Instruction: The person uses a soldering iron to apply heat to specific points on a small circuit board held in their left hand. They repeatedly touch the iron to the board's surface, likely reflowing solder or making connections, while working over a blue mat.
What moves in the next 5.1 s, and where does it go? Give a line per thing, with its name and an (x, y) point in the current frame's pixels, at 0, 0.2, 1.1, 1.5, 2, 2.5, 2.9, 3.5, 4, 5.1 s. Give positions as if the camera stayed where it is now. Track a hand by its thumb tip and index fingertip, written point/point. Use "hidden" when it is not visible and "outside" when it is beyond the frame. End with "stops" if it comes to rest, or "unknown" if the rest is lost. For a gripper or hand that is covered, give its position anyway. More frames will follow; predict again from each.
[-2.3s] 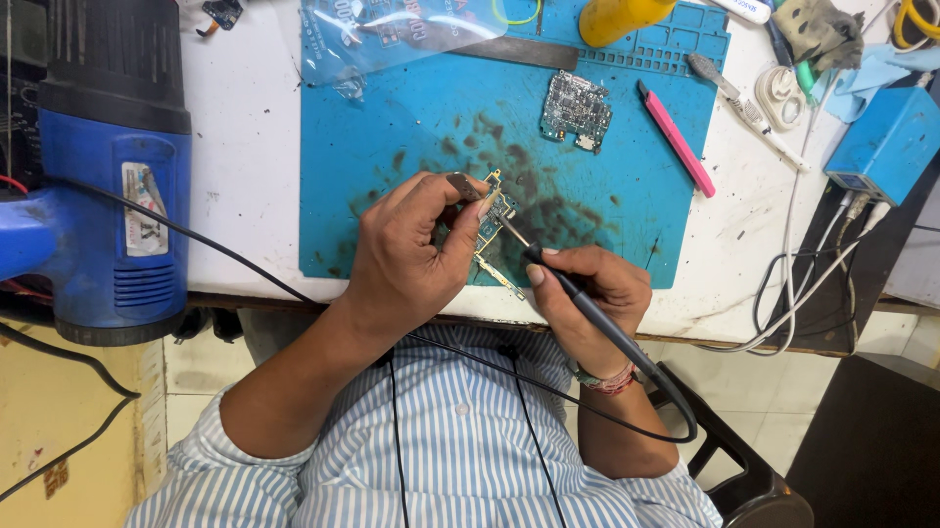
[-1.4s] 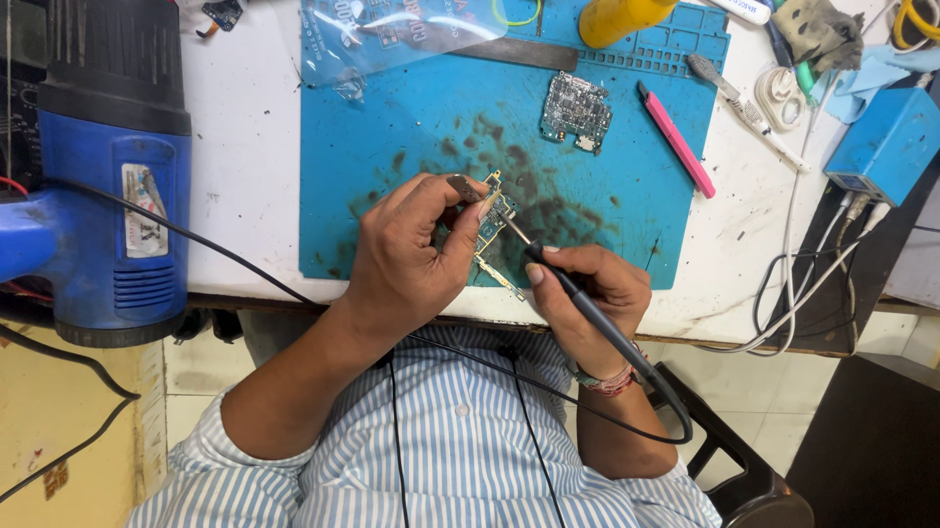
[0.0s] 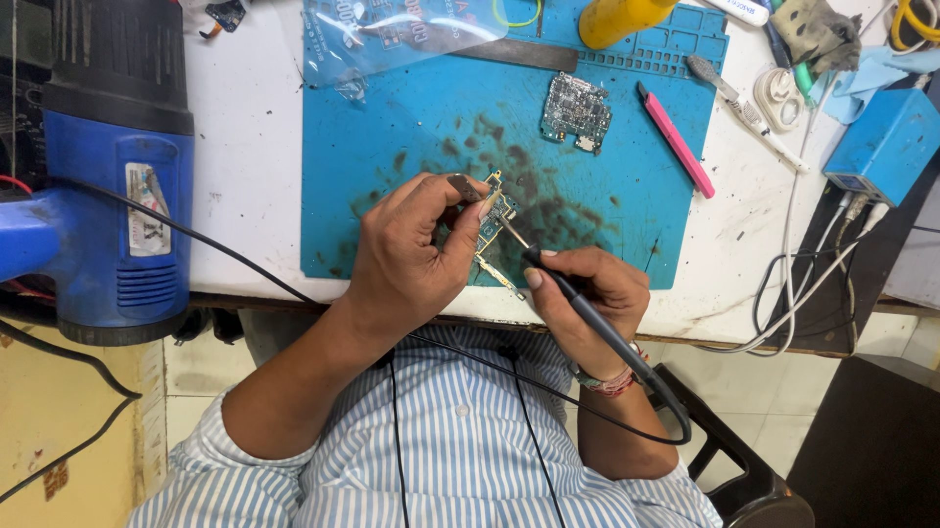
black-handled soldering iron: (579, 304) (580, 304) (582, 305) (594, 306) (600, 311) (588, 329) stops
curved perforated metal tweezers: (460, 185) (461, 185) (456, 183) (402, 120) (383, 132) stops
left hand: (479, 204)/(478, 196) (479, 204)/(476, 197) (481, 201)/(472, 200) (385, 151)/(384, 103) (493, 259)/(494, 207) (473, 270)/(474, 211) (482, 270)/(474, 216) stops
right hand: (535, 269)/(546, 256) (536, 269)/(547, 256) (539, 270)/(550, 260) (555, 266)/(566, 252) (571, 273)/(588, 260) (552, 291)/(565, 281) (542, 290)/(555, 283) stops

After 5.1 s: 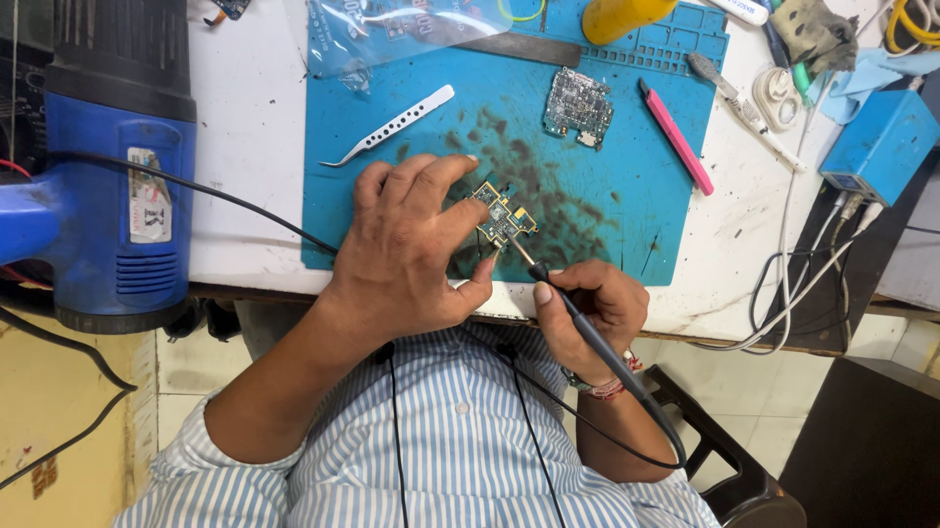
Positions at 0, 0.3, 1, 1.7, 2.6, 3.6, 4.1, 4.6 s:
left hand: (486, 268)/(479, 214) (486, 268)/(479, 214) (486, 268)/(479, 214) (485, 268)/(478, 216) (485, 252)/(490, 199) (489, 258)/(486, 209) stops

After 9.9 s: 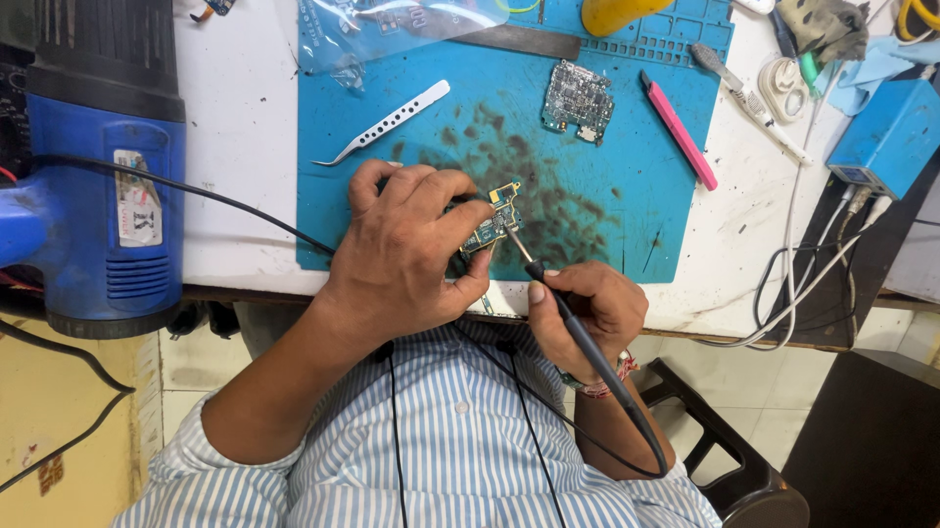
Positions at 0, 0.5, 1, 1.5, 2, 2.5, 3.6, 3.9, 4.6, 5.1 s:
black-handled soldering iron: (574, 329) (573, 327) (571, 327) (567, 326) (566, 325) (569, 325) (620, 304) (585, 350) (574, 323) (570, 320)
right hand: (537, 282)/(553, 276) (538, 282)/(555, 276) (535, 282)/(552, 276) (532, 284)/(549, 276) (531, 282)/(547, 276) (534, 277)/(552, 271) (595, 253)/(603, 250) (569, 313)/(571, 303) (535, 277)/(554, 269) (534, 273)/(553, 269)

